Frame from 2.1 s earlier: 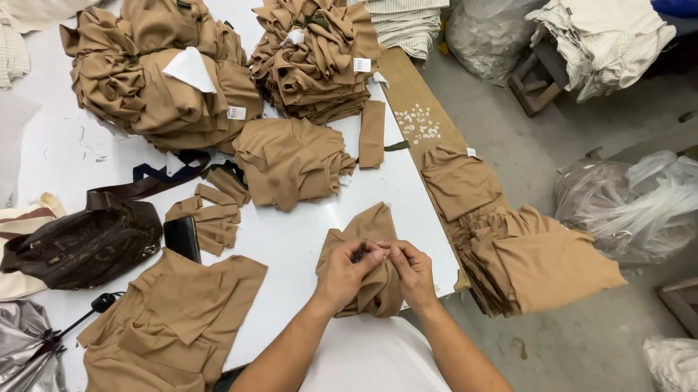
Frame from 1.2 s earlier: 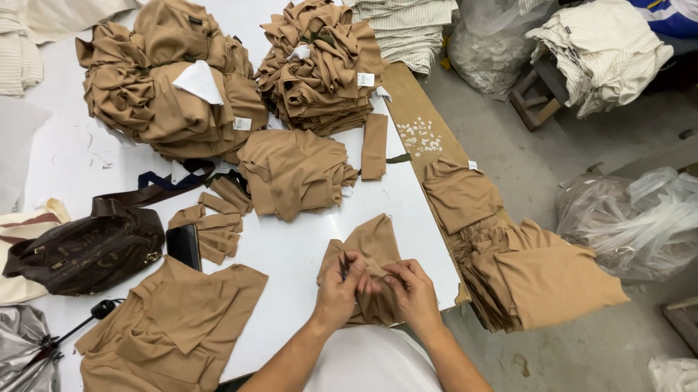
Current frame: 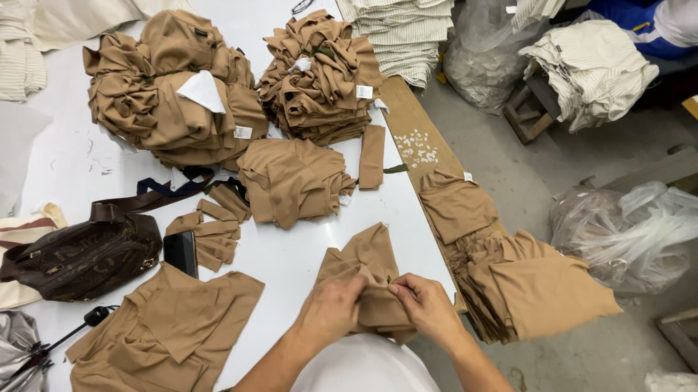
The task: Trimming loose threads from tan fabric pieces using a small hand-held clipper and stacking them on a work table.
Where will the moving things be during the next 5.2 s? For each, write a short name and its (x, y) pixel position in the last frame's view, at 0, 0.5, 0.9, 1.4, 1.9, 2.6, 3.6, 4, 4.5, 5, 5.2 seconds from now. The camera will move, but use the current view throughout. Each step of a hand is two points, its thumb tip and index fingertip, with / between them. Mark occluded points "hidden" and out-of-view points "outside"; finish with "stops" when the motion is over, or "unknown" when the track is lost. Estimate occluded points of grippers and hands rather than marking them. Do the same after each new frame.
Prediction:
tan fabric piece with black label: (368, 281) (370, 285) (363, 277) (367, 276) (368, 278) (369, 280) (366, 286) (366, 285) (371, 286) (377, 279) (379, 270)
small blue-handled thread clipper: hidden hidden (322, 284) (342, 277) (332, 275) (321, 274) (302, 271) (306, 272) (289, 269) (344, 275) (340, 276)
left hand: (352, 299)/(361, 293) (349, 294)/(339, 271) (323, 258)/(335, 261) (356, 264)/(368, 269) (342, 260)/(355, 263) (332, 258)/(345, 260) (318, 255)/(331, 253) (323, 257)/(337, 256) (306, 252)/(319, 251) (368, 261)/(378, 263) (362, 263)/(372, 267)
right hand: (391, 286)/(392, 295) (406, 288)/(409, 290) (365, 295)/(366, 299) (373, 284)/(371, 282) (389, 291)/(389, 301) (391, 294)/(390, 291) (387, 300)/(389, 309) (416, 294)/(396, 276) (436, 308)/(402, 287) (380, 300)/(368, 270) (354, 299)/(345, 295)

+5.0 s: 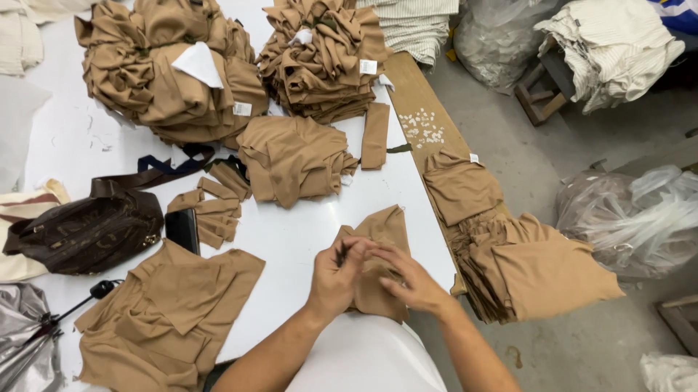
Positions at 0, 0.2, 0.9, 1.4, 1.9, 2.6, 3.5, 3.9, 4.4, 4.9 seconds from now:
tan fabric piece with black label: (375, 259) (378, 251) (360, 258) (357, 256) (349, 266) (324, 272) (326, 277) (339, 266) (360, 262) (366, 266)
small blue-handled thread clipper: (341, 255) (338, 256) (339, 271) (340, 281) (326, 290) (275, 291) (284, 267) (327, 287) (347, 289) (338, 281)
left hand: (365, 241)/(376, 243) (360, 242)/(370, 247) (343, 296)/(350, 292) (349, 277)/(336, 297) (339, 262)/(333, 282) (279, 266)/(289, 284) (297, 256)/(308, 272) (341, 294)/(335, 293) (366, 284)/(350, 299) (357, 278)/(342, 290)
right hand: (378, 281)/(367, 251) (352, 279)/(343, 276) (368, 278)/(358, 274) (352, 286)/(355, 285) (376, 280)/(387, 293) (319, 288)/(338, 303) (349, 290)/(343, 293) (353, 288)/(347, 270) (358, 288)/(360, 262) (375, 281)/(375, 282)

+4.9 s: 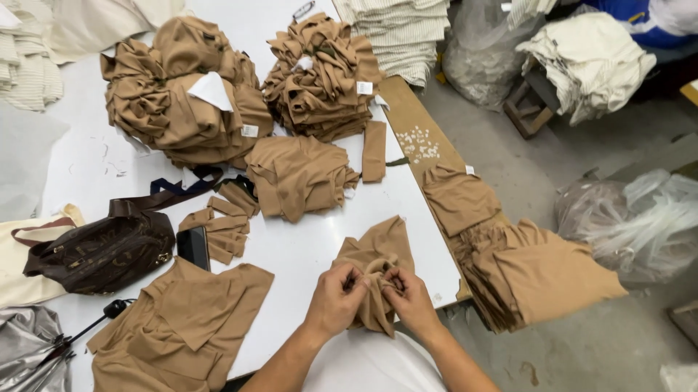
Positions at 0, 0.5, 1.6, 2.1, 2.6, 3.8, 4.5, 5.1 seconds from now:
tan fabric piece with black label: (375, 269) (374, 264) (389, 269) (387, 259) (385, 257) (396, 262) (387, 261) (383, 249)
small blue-handled thread clipper: (350, 282) (358, 279) (357, 281) (366, 270) (363, 277) (338, 258) (346, 254) (376, 282)
left hand: (367, 279)/(354, 291) (373, 274)/(359, 287) (373, 274)/(366, 290) (375, 273)/(365, 278) (373, 274)/(366, 276) (352, 254)/(354, 249) (353, 246)/(350, 237) (389, 272)/(382, 250)
right hand: (384, 285)/(384, 286) (385, 282)/(385, 280) (425, 259)/(424, 255) (398, 282)/(397, 242) (393, 272)/(398, 277) (429, 236)/(427, 234) (396, 244)/(395, 245) (395, 249)/(387, 253)

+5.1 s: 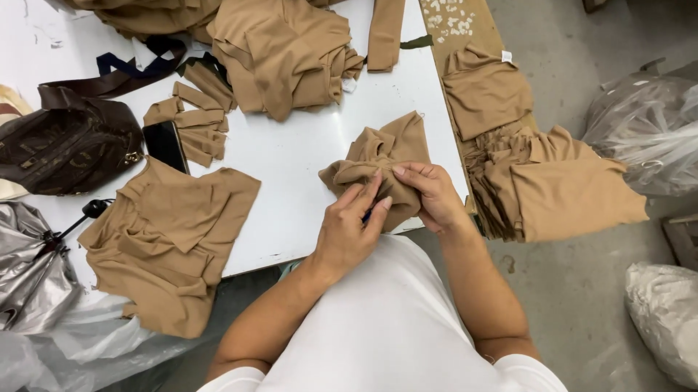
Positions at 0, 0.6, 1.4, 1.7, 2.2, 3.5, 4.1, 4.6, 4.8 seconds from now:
left hand: (385, 202)/(380, 173) (382, 199)/(375, 170) (384, 199)/(375, 171) (381, 197)/(374, 170) (383, 200)/(372, 170) stops
right hand: (396, 169)/(386, 171) (393, 173)/(383, 174) (393, 175)/(382, 177) (394, 174)/(383, 174) (396, 176)/(387, 176) (395, 176)/(383, 175) (391, 178)/(380, 176) (388, 180)/(376, 179) (379, 190)/(376, 181)

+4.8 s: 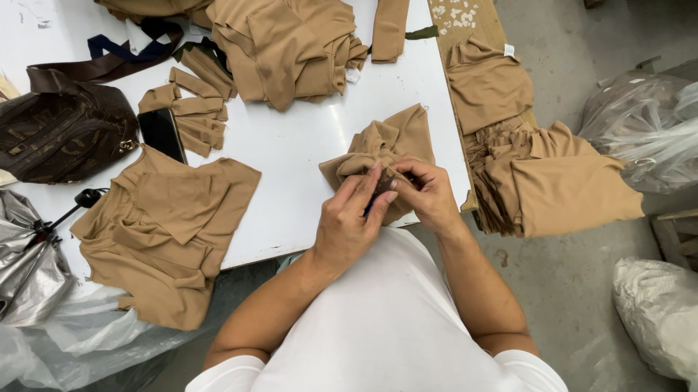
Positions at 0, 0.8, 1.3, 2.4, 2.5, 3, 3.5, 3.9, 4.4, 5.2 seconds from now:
tan fabric piece with black label: (383, 160) (387, 160) (395, 163) (394, 170) (394, 168) (395, 168) (393, 169) (386, 175) (393, 176) (399, 176)
small blue-handled thread clipper: (372, 201) (363, 206) (361, 198) (355, 199) (355, 195) (346, 194) (354, 195) (329, 173) (332, 175) (338, 179)
left hand: (389, 193)/(378, 161) (385, 196)/(374, 166) (383, 194)/(377, 163) (376, 194)/(381, 187) (369, 193)/(364, 194) (366, 189)/(368, 180) (360, 187)/(360, 185) (352, 159)/(355, 161) (377, 173)/(376, 165) (367, 171)/(363, 185)
right hand: (387, 183)/(384, 173) (385, 181)/(387, 179) (394, 180)/(390, 180) (381, 187)/(374, 186) (381, 188)/(373, 189) (381, 187)/(374, 194) (376, 176)/(375, 187) (395, 154)/(384, 169) (383, 160)/(380, 167) (391, 185)/(388, 188)

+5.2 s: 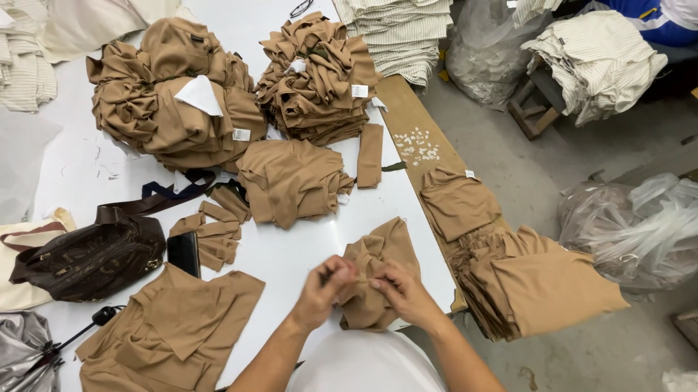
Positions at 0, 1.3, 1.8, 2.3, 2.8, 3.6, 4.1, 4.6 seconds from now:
small blue-handled thread clipper: (326, 278) (309, 277) (329, 289) (348, 300) (332, 284) (342, 299) (321, 307) (311, 278)
left hand: (349, 270)/(347, 282) (306, 247)/(317, 250) (350, 317)/(347, 326) (366, 300)/(367, 313) (350, 278)/(354, 289) (366, 300)/(365, 313) (342, 308)/(342, 321) (321, 265)/(336, 270)
right hand: (372, 282)/(370, 286) (355, 280)/(365, 289) (379, 303)/(366, 302) (380, 310)/(374, 300) (367, 323)/(362, 322) (417, 279)/(396, 255) (407, 270)/(404, 252) (409, 282)/(405, 271)

